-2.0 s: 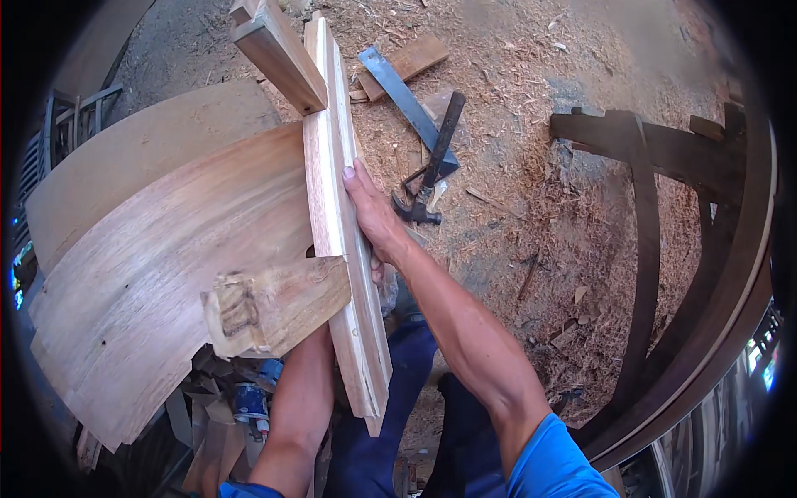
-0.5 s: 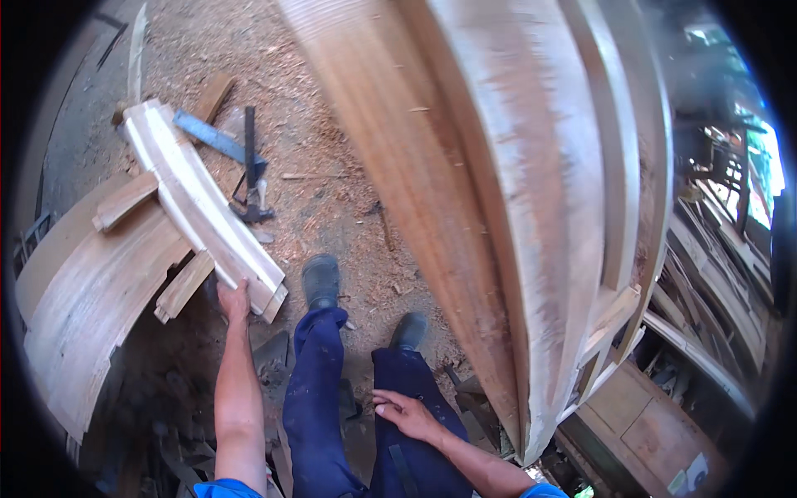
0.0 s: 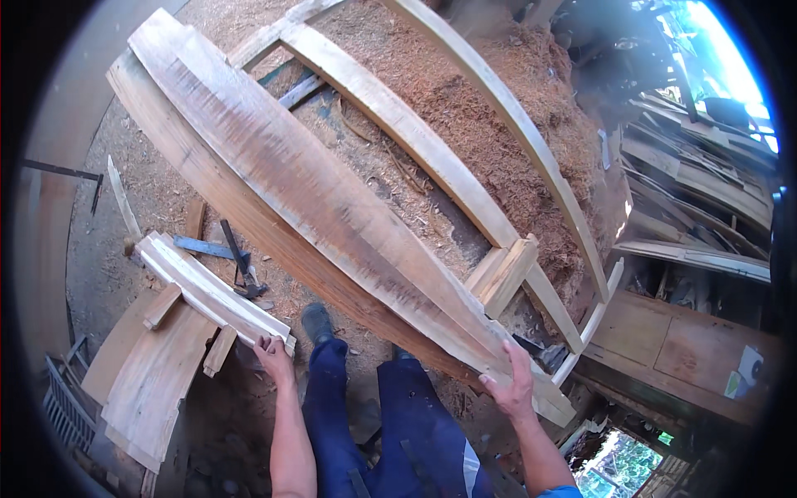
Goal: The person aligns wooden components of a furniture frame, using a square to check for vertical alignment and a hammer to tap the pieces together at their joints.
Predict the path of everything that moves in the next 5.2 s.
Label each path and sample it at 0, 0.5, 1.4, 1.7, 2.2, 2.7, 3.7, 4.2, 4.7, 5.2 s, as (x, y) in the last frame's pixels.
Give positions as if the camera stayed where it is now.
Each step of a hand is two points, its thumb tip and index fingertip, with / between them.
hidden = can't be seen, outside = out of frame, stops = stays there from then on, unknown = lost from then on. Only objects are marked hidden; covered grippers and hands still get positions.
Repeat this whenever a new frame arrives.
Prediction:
long wooden plank with one short post: (324, 205) (305, 223) (402, 323) (456, 403) (580, 385) (662, 411) (690, 428) (716, 414) (720, 409) (725, 408)
left hand: (277, 339)/(260, 337) (363, 297)/(352, 290) (328, 317)/(355, 291) (376, 414)/(421, 364) (652, 480)/(696, 433) unknown
right hand: (479, 386)/(505, 347) (478, 365)/(496, 317) (513, 393)/(513, 380) (545, 461)/(548, 442) (619, 487)/(615, 475) (652, 483)/(646, 471) (628, 437)/(629, 435) (615, 420)/(615, 418) stops

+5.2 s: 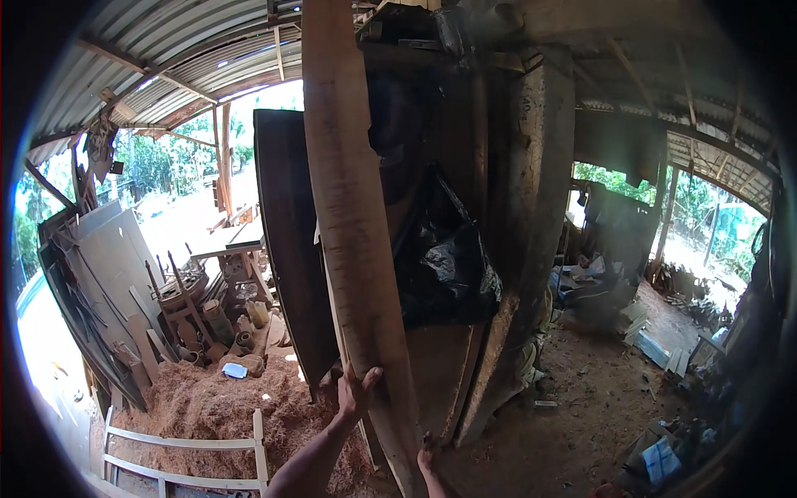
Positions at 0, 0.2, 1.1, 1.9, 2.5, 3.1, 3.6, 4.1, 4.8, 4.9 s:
long wooden plank with one short post: (355, 237) (371, 238) (300, 465) (300, 465) (300, 465) (300, 465) (300, 465) (300, 465) hidden hidden
left hand: (379, 368)/(365, 359) (390, 361)/(371, 357) (349, 426)/(339, 410) unknown
right hand: (441, 436)/(445, 433) (441, 436)/(444, 434) outside outside outside outside outside outside outside outside

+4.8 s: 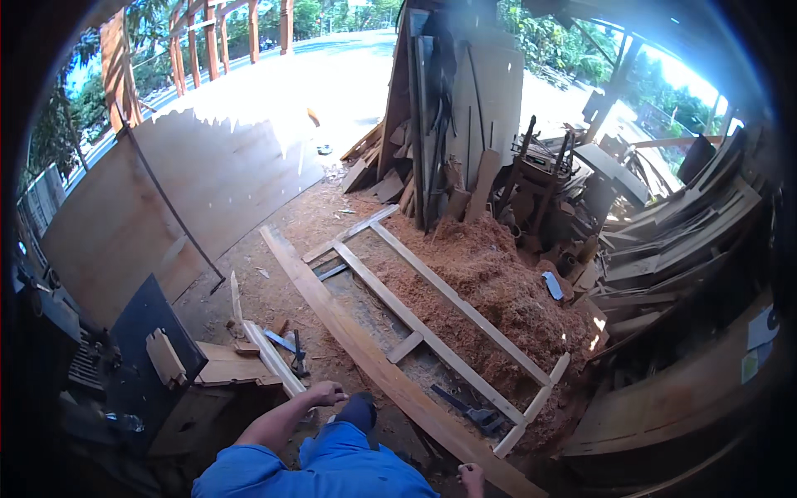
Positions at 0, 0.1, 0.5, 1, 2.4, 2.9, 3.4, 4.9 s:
ladder-like wooden frame: (421, 330) (421, 330) (421, 330) (421, 330) (386, 320) (371, 339) (347, 372) (370, 390)
left hand: (348, 399)/(341, 398) (354, 402)/(348, 403) (357, 375)/(353, 384) (356, 353)/(323, 363) (363, 354)/(326, 361) (359, 364)/(334, 369) (339, 387)/(337, 393) (358, 399)/(359, 404)
right hand: (457, 466)/(458, 469) (446, 458)/(447, 460) (426, 414)/(430, 416) (445, 349)/(448, 351) (452, 294)/(468, 297) (433, 313)/(437, 309) (386, 389)/(402, 382) (396, 410)/(409, 402)

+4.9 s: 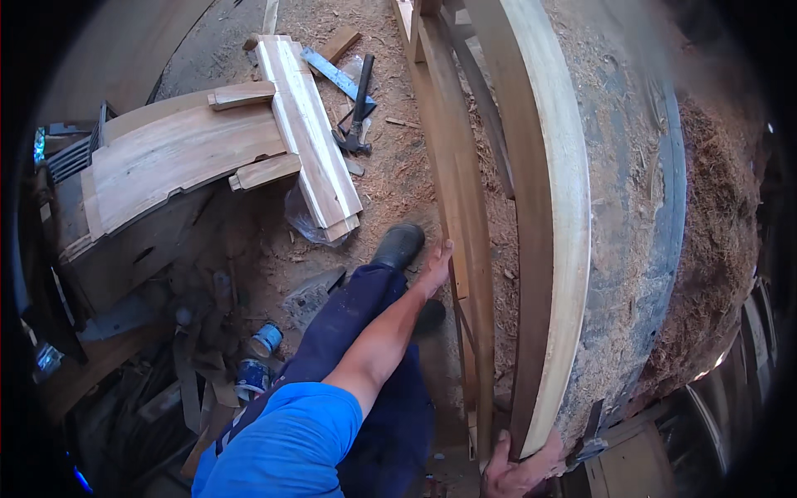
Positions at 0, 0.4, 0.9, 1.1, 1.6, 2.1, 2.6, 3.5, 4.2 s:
wide wooden rail with two short posts: (309, 134) (309, 134) (308, 130) (317, 129) (313, 131) (317, 126) (324, 135) (344, 142) hidden
ladder-like wooden frame: (479, 249) (463, 230) (458, 156) stops
left hand: (447, 240)/(444, 239) (287, 211)/(281, 207) (257, 187)/(254, 197) (274, 178)/(264, 188) (275, 180)/(267, 179) (295, 174)/(278, 169) (285, 135)/(315, 143) (150, 187)/(287, 182) unknown
right hand: (505, 434)/(541, 425) (517, 450)/(567, 440) (382, 425)/(390, 403) (394, 396)/(406, 376) (342, 349)/(349, 329) (332, 218)/(353, 181) (320, 218)/(337, 199) outside unknown

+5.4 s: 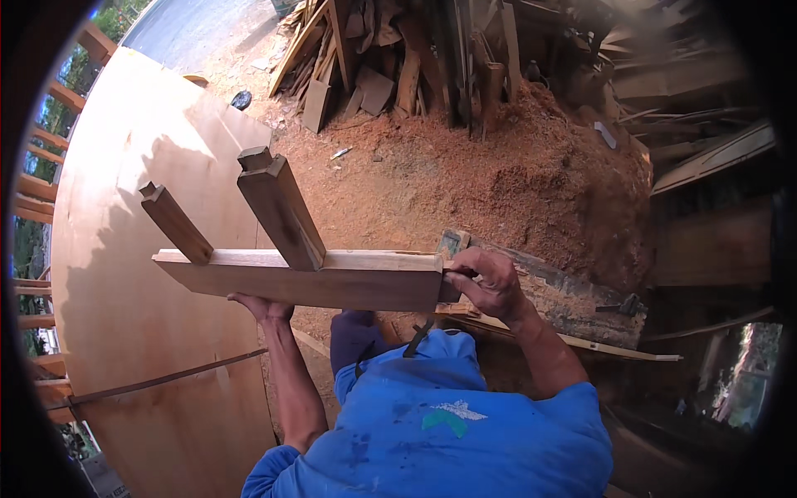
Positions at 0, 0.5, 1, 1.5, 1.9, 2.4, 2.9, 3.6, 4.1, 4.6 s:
wide wooden rail with two short posts: (299, 280) (261, 233) (254, 211) (286, 205) (349, 212) (350, 240) (364, 230) (371, 235) (370, 231) (397, 228)
left hand: (224, 293)/(253, 260) (210, 235)/(242, 222) (199, 183)/(236, 172) (243, 194)/(276, 179) (316, 231)/(337, 210) (316, 245)/(333, 221) (338, 263)/(354, 242) (353, 278)/(357, 253) (355, 266)/(350, 250) (349, 274)/(358, 266)
right hand: (450, 280)/(449, 259) (345, 248)/(341, 235) (345, 304)/(368, 285) (350, 308)/(370, 304) (383, 298)/(396, 290) (388, 299)/(399, 289) (394, 298)/(404, 289) (395, 297)/(405, 286) (394, 292)/(399, 283) (392, 282)/(395, 274)

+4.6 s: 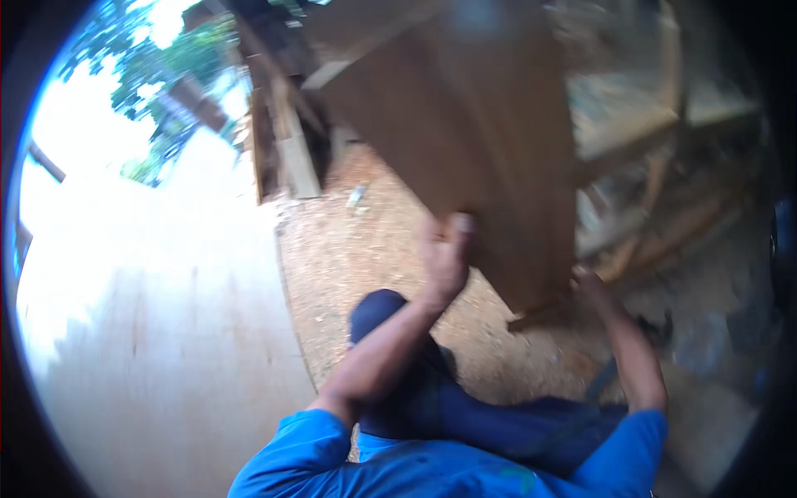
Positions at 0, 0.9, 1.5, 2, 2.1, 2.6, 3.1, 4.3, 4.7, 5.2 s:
wide wooden rail with two short posts: (479, 143) (498, 221) (447, 176) (447, 187) (459, 185) (471, 176) (480, 156) (487, 166) (481, 188) (485, 195)
black-handled claw hammer: (658, 331) (658, 331) (659, 330) (675, 346) (693, 339) hidden hidden hidden outside outside
left hand: (445, 220)/(456, 208) (429, 210)/(420, 182) (402, 195)/(403, 180) (421, 218)/(417, 201) (425, 214)/(429, 200) (444, 210)/(439, 189) (457, 196)/(457, 184) (473, 218)/(470, 212) (461, 241)/(455, 232) (472, 252)/(464, 239)
right hand: (545, 285)/(540, 272) (656, 379)/(666, 370) (626, 324)/(634, 330) (647, 368)/(658, 363) (656, 372)/(667, 368) (760, 273)/(759, 246) unknown

